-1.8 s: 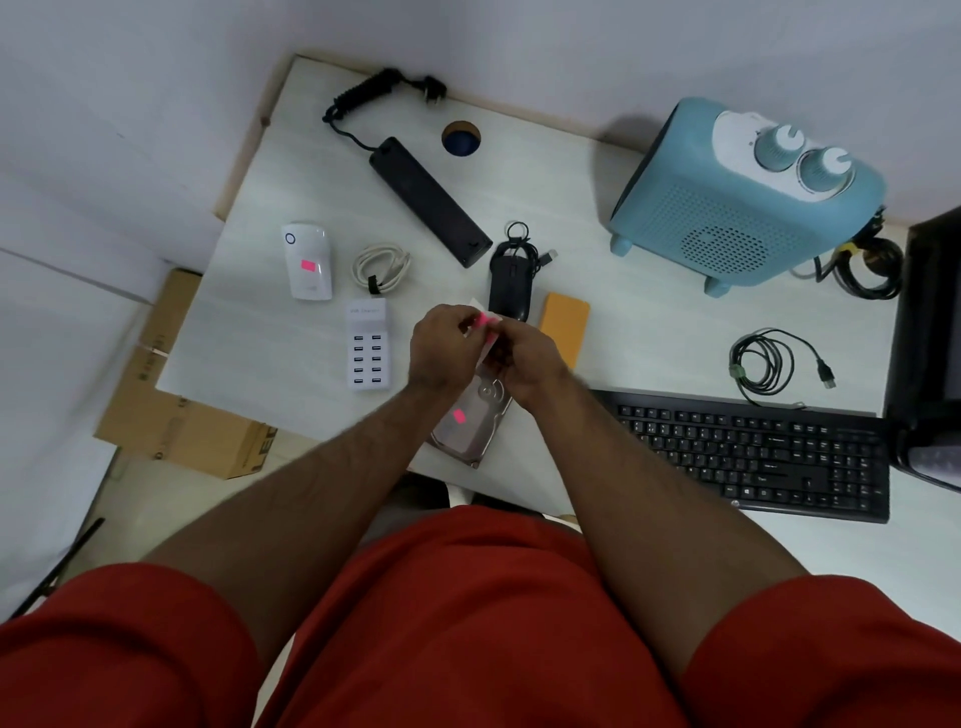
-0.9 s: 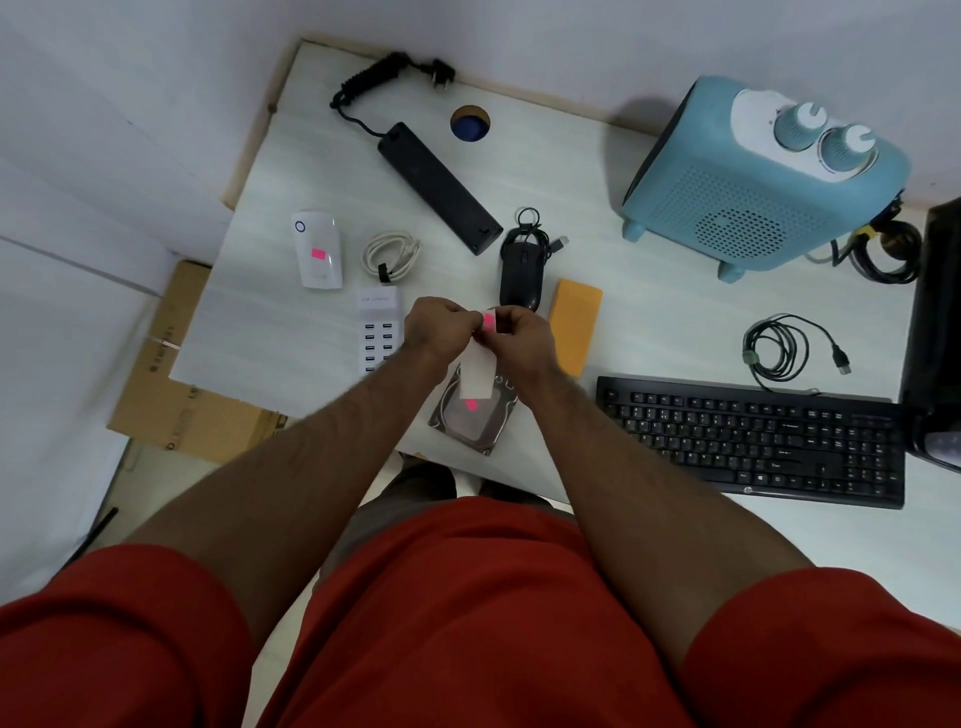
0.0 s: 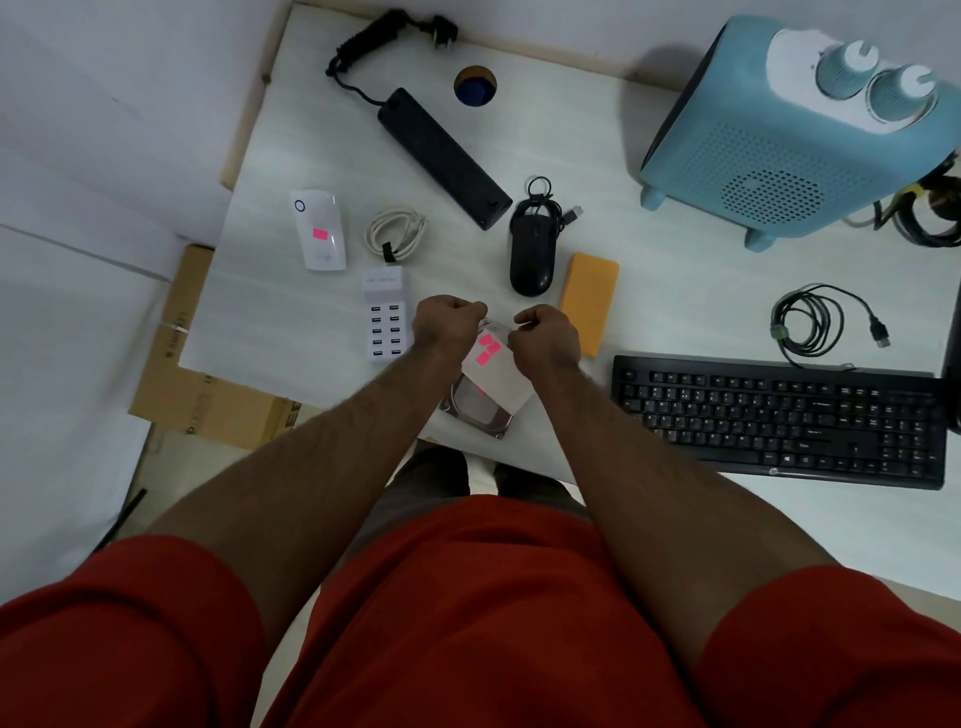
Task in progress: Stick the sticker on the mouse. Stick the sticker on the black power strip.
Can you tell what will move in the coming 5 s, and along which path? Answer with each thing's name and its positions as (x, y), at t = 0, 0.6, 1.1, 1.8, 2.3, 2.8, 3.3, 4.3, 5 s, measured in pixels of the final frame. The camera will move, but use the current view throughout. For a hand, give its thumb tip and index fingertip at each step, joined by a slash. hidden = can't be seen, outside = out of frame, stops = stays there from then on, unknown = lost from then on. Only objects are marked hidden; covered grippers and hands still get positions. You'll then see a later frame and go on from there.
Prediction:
white sticker backing sheet: (497, 371) (486, 303) stops
black wired mouse: (532, 255) (531, 239) (525, 243) (538, 240) (539, 237) (534, 239) (535, 250) (522, 250) (519, 267)
left hand: (481, 307)/(479, 317) (491, 263)/(492, 271) (488, 234)/(492, 238) (517, 243)/(521, 251) (517, 251)/(523, 247) (500, 253)/(512, 235) (490, 275)/(513, 250) (465, 262)/(481, 253) (467, 325)/(459, 313)
right hand: (511, 333)/(517, 321) (514, 264)/(555, 245) (541, 231)/(526, 235) (551, 233)/(524, 232) (551, 229)/(520, 225) (548, 230)/(518, 225) (549, 240)/(527, 232) (495, 265)/(539, 240) (494, 299)/(525, 283)

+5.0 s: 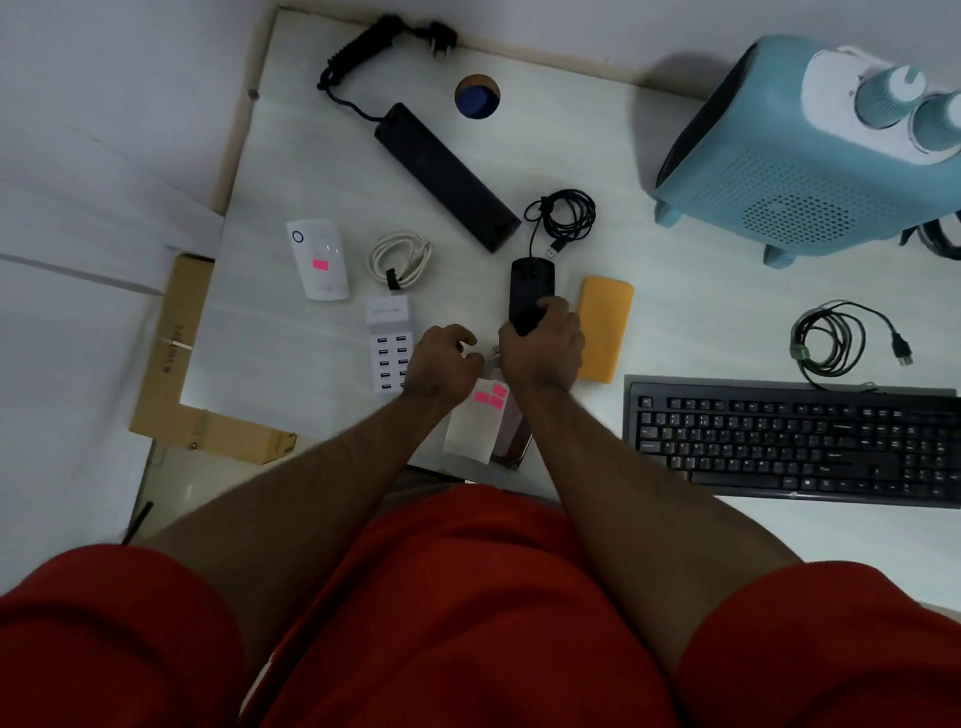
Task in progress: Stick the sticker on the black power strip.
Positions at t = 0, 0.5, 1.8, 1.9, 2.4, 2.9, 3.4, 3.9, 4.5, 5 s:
white sticker backing sheet: (476, 420) (480, 412) (455, 316) (456, 316) (464, 346) (486, 369) (444, 355) stops
black power strip: (447, 177) (447, 177) (447, 177) (447, 177) (447, 177) (447, 177) (444, 176) (429, 161) (421, 194) (417, 195)
small pink sticker: hidden hidden hidden hidden hidden (483, 348) (442, 333) stops
small pink sticker: hidden hidden hidden hidden hidden (498, 345) (456, 332) stops
left hand: (479, 357)/(469, 343) (460, 376)/(470, 365) (464, 276)/(459, 269) (464, 275)/(459, 271) (462, 292)/(458, 301) (477, 300)/(478, 309) (451, 236)/(455, 251) (430, 200)/(436, 209) (431, 210)/(430, 215) (429, 215)/(425, 220)
right hand: (507, 330)/(538, 311) (497, 371)/(502, 364) (473, 292)/(461, 295) (473, 292)/(462, 295) (491, 313)/(482, 322) (521, 327)/(516, 332) (479, 240)/(499, 217) (456, 204)/(477, 182) (469, 211)/(441, 222) (466, 211)/(439, 224)

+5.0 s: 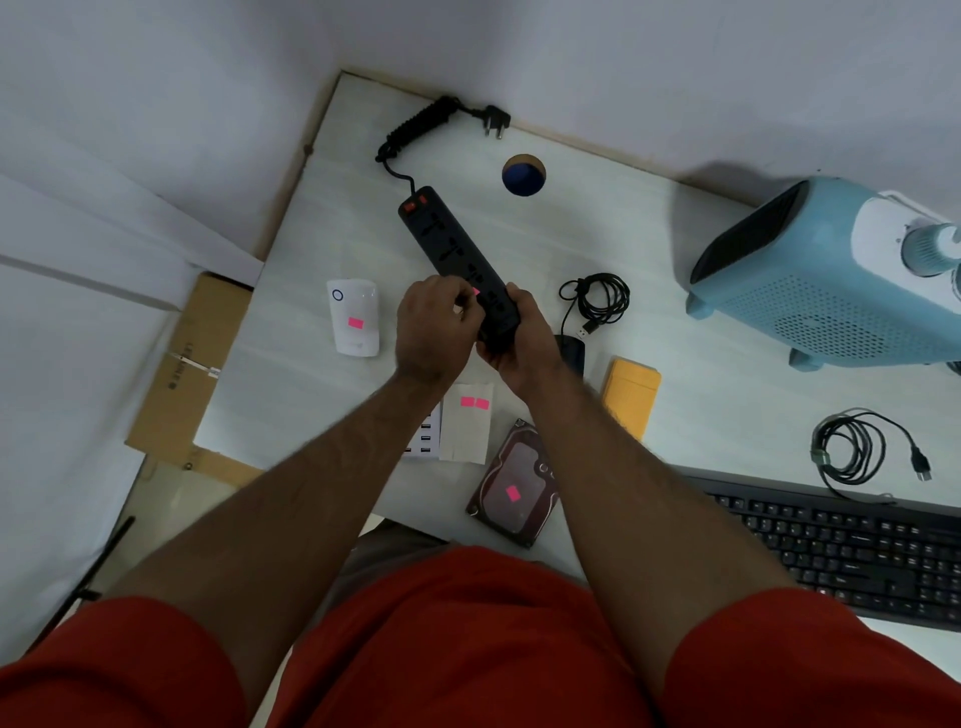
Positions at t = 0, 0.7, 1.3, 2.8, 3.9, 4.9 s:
black power strip: (459, 266) (457, 270) (446, 276) (453, 270) (453, 246) (467, 252)
small pink sticker: (476, 291) (456, 286) (449, 291) (468, 298) (478, 275) hidden
left hand: (474, 296)/(469, 298) (455, 289)/(452, 293) (448, 294)/(444, 296) (455, 318)/(463, 298) (458, 299)/(461, 268) (451, 268)/(474, 231)
right hand: (509, 292)/(479, 299) (492, 303)/(474, 308) (449, 342)/(472, 311) (456, 333)/(473, 304) (467, 314)/(479, 285) (522, 270)/(503, 296)

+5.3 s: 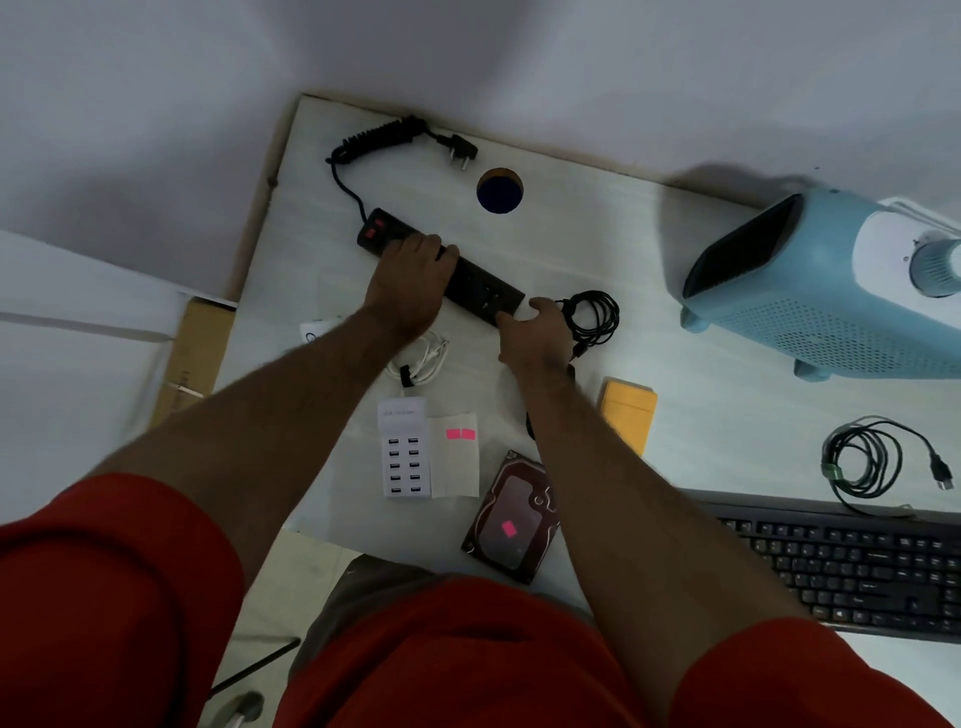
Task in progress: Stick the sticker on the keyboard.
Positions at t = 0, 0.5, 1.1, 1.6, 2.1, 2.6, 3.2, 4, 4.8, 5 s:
white sticker backing sheet: (453, 455) (459, 451) (455, 463) (504, 493) (556, 515) (556, 510) (545, 500) stops
black keyboard: (829, 563) (829, 563) (829, 563) (829, 563) (829, 563) (829, 563) (821, 563) (942, 578) outside outside
small pink sticker: (453, 434) (453, 436) (454, 439) (509, 480) hidden hidden hidden (889, 597) outside outside
small pink sticker: (468, 434) (469, 436) (468, 442) (518, 488) (576, 515) stops
left hand: (428, 285)/(438, 255) (441, 455)/(440, 430) (442, 463)/(440, 439) (505, 493)/(505, 483) (569, 516)/(564, 512) (566, 503)/(562, 499) (630, 540)/(629, 536) (892, 616)/(887, 629) outside outside
right hand: (492, 307)/(524, 306) (468, 455)/(488, 428) (456, 454)/(455, 464) (511, 502)/(500, 503) (576, 526)/(568, 524) (587, 519)/(594, 519) (632, 559)/(696, 530) outside outside outside

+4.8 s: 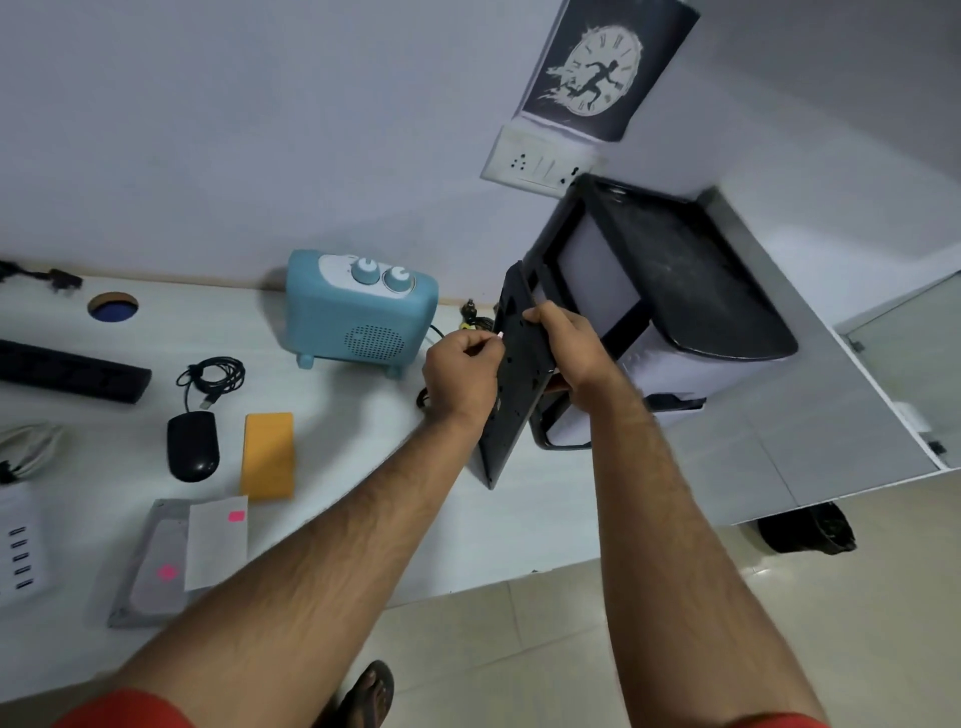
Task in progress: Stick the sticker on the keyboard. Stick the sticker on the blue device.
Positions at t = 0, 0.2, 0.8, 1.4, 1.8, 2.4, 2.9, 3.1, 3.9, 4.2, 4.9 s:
white sticker backing sheet: (216, 542) (216, 542) (216, 542) (216, 542) (216, 542) (216, 542) (216, 542) (216, 542) (230, 536) (233, 521) (274, 464)
black keyboard: (515, 375) (526, 372) (545, 345) (539, 349) (525, 364) (455, 441) (446, 479) stops
small pink sticker: (499, 335) (505, 336) (524, 340) (542, 344) (534, 345) hidden hidden hidden hidden hidden hidden
small pink sticker: (236, 516) (236, 516) (236, 516) (236, 516) (236, 516) (236, 516) (236, 516) (236, 516) (239, 513) (236, 505) (270, 457)
left hand: (496, 340)/(500, 339) (521, 348)/(524, 346) (538, 383)/(545, 338) (531, 386)/(539, 339) (534, 382)/(525, 334) (354, 386)/(371, 399) (318, 510)/(331, 513) (309, 521)/(317, 512) (205, 546)/(218, 515) (226, 509)/(233, 496) (266, 458)/(270, 453)
right hand: (531, 314)/(517, 331) (544, 309)/(531, 329) (568, 305)/(553, 324) (567, 308)/(553, 325) (557, 314)/(538, 332) (368, 452)/(383, 408) (327, 556)/(345, 507) (330, 553)/(345, 512) (232, 535)/(230, 538) (224, 529)/(227, 521) (272, 480)/(266, 473)

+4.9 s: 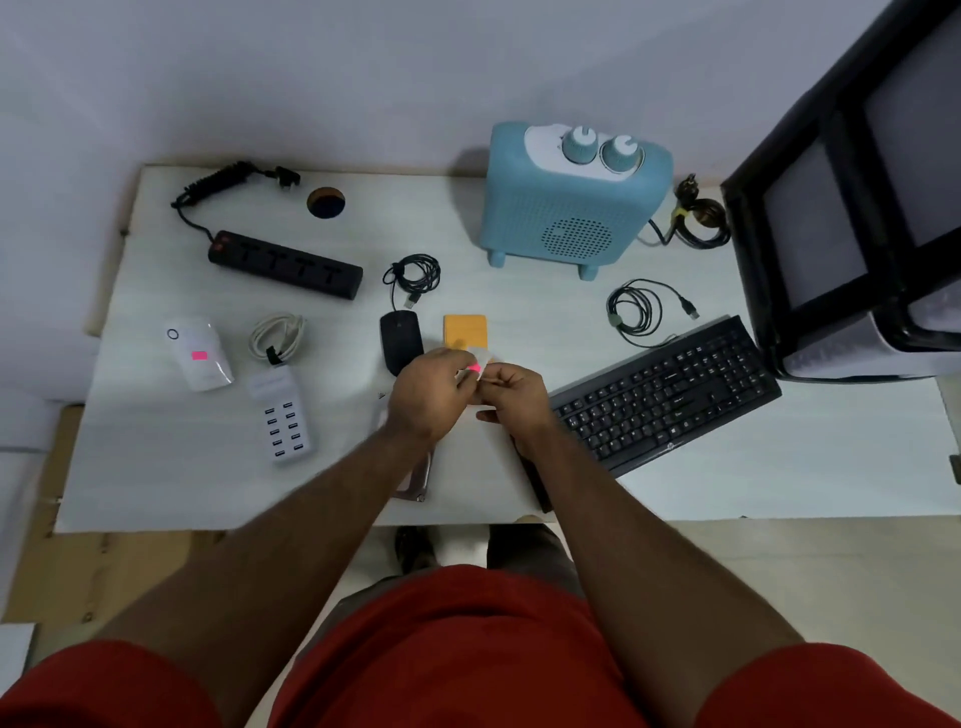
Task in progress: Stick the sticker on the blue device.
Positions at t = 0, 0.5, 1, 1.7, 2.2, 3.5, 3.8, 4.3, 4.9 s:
white sticker backing sheet: (478, 375) (510, 352) (491, 354) (475, 354) (475, 352) (472, 375) stops
blue fan heater: (574, 197) (574, 197) (574, 197) (574, 197) (574, 197) (569, 186) (569, 186) (606, 188) (635, 195)
small pink sticker: (475, 368) (512, 339) (493, 338) hidden hidden hidden hidden (531, 163) (564, 108)
left hand: (472, 370)/(474, 364) (510, 334)/(504, 344) (488, 335)/(477, 349) (472, 351)/(459, 363) (473, 348)/(465, 357) (478, 198)/(476, 221) (473, 189)/(471, 214) (528, 163)/(522, 186) (558, 105)/(562, 117)
right hand: (476, 391)/(471, 383) (512, 353)/(503, 356) (500, 340)/(484, 348) (480, 355)/(468, 364) (482, 354)/(474, 361) (516, 186)/(514, 121) (513, 190)/(509, 129) (609, 161)/(661, 89) (731, 189)/(753, 167)

